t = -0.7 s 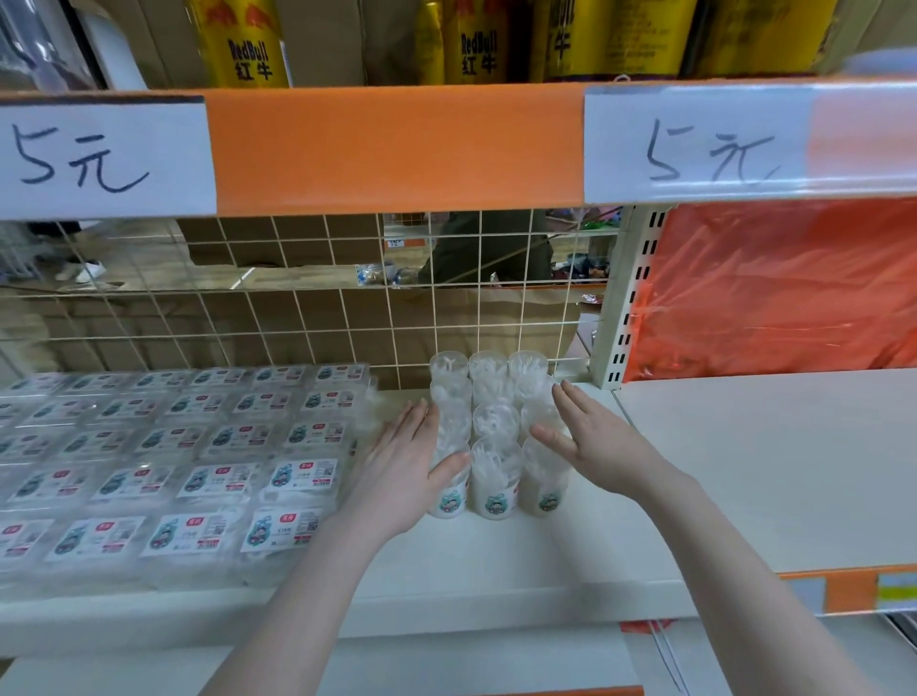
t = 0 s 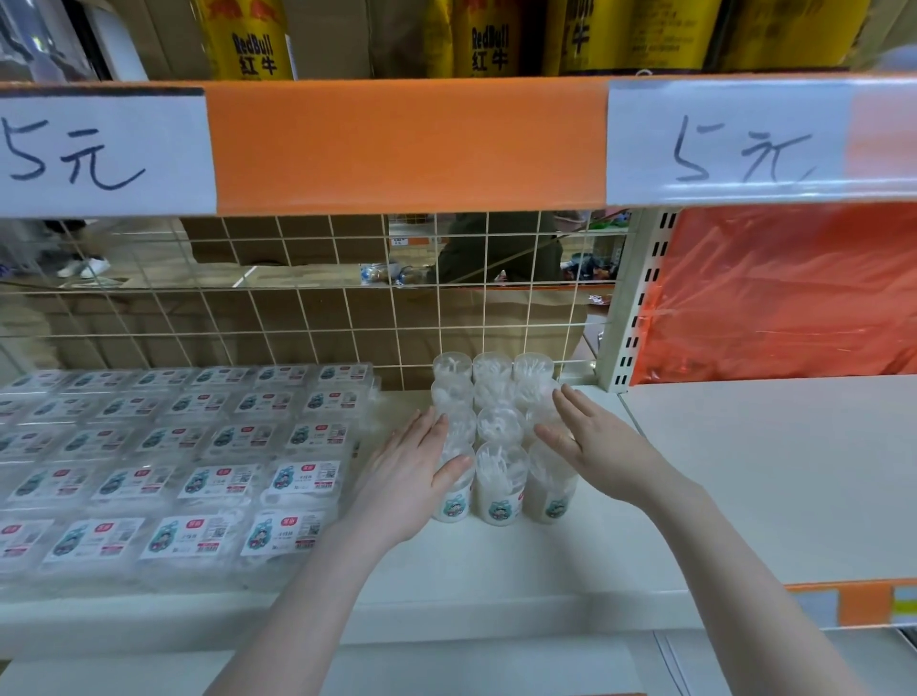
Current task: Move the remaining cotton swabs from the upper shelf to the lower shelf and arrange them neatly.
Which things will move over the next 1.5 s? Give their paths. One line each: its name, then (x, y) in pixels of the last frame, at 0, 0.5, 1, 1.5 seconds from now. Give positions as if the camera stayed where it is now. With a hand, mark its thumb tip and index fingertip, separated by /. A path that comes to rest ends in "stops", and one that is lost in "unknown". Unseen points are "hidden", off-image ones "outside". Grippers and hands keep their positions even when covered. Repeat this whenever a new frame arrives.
left hand: (466, 448)/(448, 402) (465, 457)/(452, 407) (471, 471)/(458, 407) (462, 477)/(432, 418)
right hand: (533, 425)/(551, 382) (543, 460)/(552, 404) (562, 524)/(565, 451) (559, 490)/(577, 461)

